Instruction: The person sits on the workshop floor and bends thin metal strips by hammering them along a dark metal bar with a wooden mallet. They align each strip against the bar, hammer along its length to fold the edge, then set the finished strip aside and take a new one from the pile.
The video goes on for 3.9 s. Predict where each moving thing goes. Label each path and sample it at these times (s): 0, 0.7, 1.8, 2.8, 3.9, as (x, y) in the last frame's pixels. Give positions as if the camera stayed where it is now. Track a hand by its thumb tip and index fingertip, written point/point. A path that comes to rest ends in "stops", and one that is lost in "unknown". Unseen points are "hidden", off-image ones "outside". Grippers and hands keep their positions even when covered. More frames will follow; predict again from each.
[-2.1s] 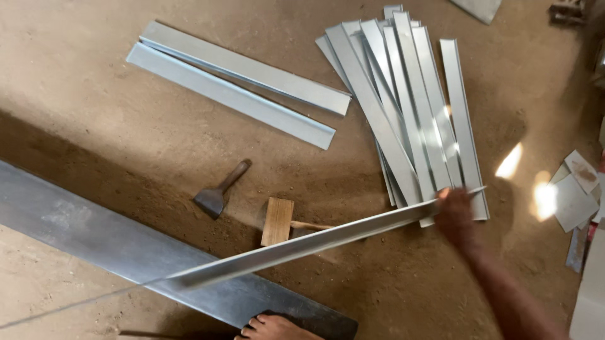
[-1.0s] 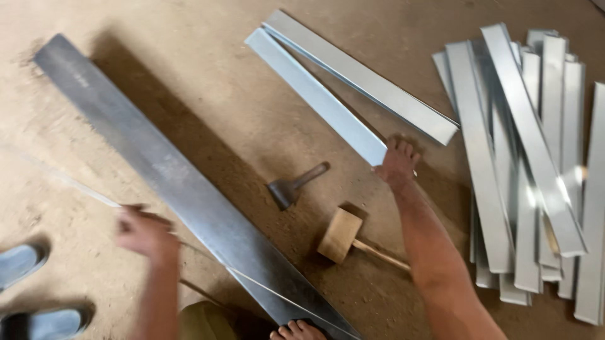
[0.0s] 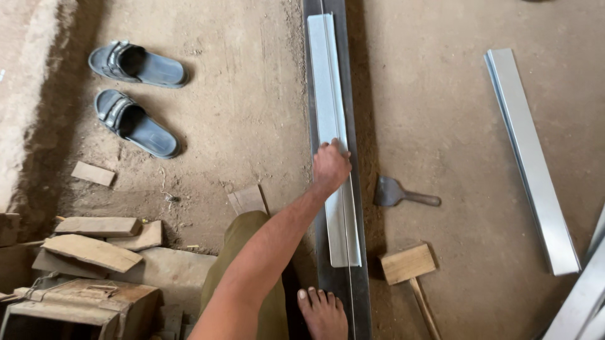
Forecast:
galvanized metal strip: (332, 137) (329, 124) (334, 134) (332, 131) (330, 130)
thin metal wire rod: (341, 165) (345, 166) (346, 127) (346, 127) (345, 120)
wooden mallet: (411, 274) (411, 274) (348, 2) (348, 40) (355, 25)
left hand: (345, 155)/(337, 149) (343, 146)/(336, 137) (346, 120)/(339, 97) stops
right hand: (309, 303)/(311, 290) (336, 296)/(342, 297) (359, 56)/(368, 38) (363, 105)/(372, 83) (361, 92)/(372, 73)

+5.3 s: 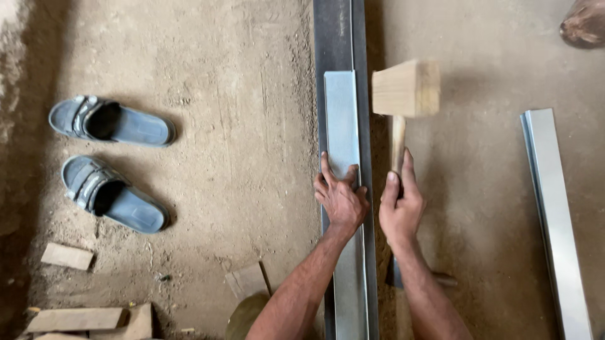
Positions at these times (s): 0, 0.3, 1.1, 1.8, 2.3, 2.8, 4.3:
wooden mallet: (402, 106) (390, 104) (386, 107) (424, 160) (401, 135) (403, 165) (395, 183)
left hand: (360, 195)/(355, 167) (360, 196)/(355, 168) (361, 195)/(356, 168) (362, 216)/(359, 190) (359, 241)/(359, 213) (363, 241)/(361, 212) (363, 259)/(363, 229)
right hand: (388, 171)/(401, 147) (384, 169)/(396, 145) (387, 171)/(401, 147) (398, 217)/(412, 195) (395, 197)/(411, 178) (394, 225)/(406, 202) (398, 250)/(406, 233)

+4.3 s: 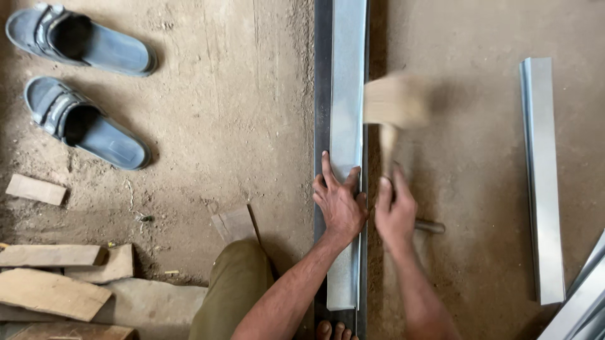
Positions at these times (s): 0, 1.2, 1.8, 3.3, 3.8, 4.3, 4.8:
galvanized metal strip: (347, 146) (347, 145) (348, 141) (348, 148) (347, 149) (347, 152) (345, 158)
wooden mallet: (393, 116) (426, 192) (396, 140) (388, 204) (388, 199) (386, 256) (380, 263)
left hand: (354, 202)/(356, 171) (358, 236)/(357, 206) (357, 247)/(357, 215) (359, 280)/(358, 249) (356, 297)/(357, 265) (355, 304)/(358, 282) (354, 306)/(355, 288)
right hand: (392, 186)/(401, 169) (395, 237)/(404, 214) (395, 217)/(401, 201) (392, 277)/(402, 255) (390, 276)/(399, 256) (388, 324)/(401, 305) (388, 329)/(393, 312)

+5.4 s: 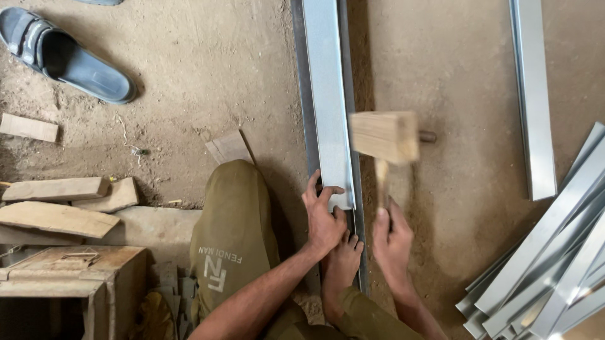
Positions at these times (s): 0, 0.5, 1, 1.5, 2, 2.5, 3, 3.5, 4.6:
galvanized metal strip: (327, 76) (329, 85) (327, 97) (327, 101) (330, 103) (328, 109) (322, 91) (331, 63) (327, 53)
wooden mallet: (383, 151) (378, 196) (370, 201) (394, 230) (399, 203) (384, 221) (389, 272) (386, 277) outside
left hand: (335, 211)/(341, 193) (328, 209)/(333, 190) (323, 205)/(327, 188) (321, 202)/(322, 180) (320, 201)/(324, 180) (314, 194)/(320, 173) (349, 136)/(323, 104) (351, 78)/(340, 29) (321, 1)/outside
right hand: (382, 216)/(386, 200) (383, 252)/(386, 237) (383, 257)/(388, 241) (387, 271)/(385, 269) (383, 245)/(391, 229) (379, 274)/(382, 273) (331, 243)/(331, 225) (337, 236)/(343, 228) outside/(381, 0)

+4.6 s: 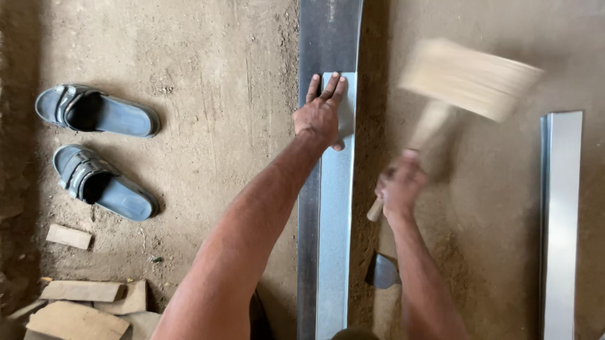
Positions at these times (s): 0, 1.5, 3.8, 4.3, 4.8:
galvanized metal strip: (336, 203) (337, 198) hidden hidden (334, 219)
wooden mallet: (456, 96) (388, 143) (477, 238) (389, 247) (459, 324)
right hand: (410, 152)/(396, 166) (404, 206)/(392, 217) (411, 284)/(396, 288) (386, 302)/(378, 310) outside

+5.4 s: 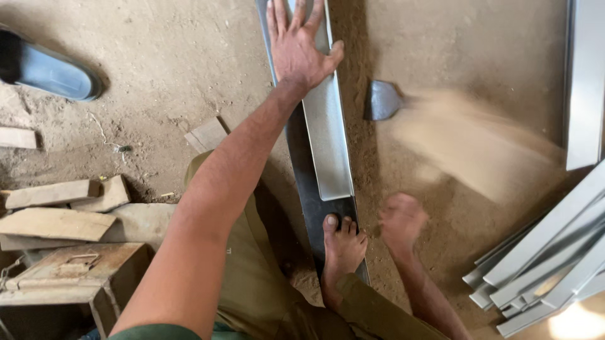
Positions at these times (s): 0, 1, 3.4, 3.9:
galvanized metal strip: (315, 61) (320, 88) hidden hidden
wooden mallet: (463, 153) (434, 188) (413, 121) (379, 64)
left hand: (337, 42)/outside (347, 104)/(329, 62) unknown
right hand: (411, 191)/(396, 203) (402, 240)/(391, 253) (384, 181)/(381, 200) (376, 137)/(373, 151)

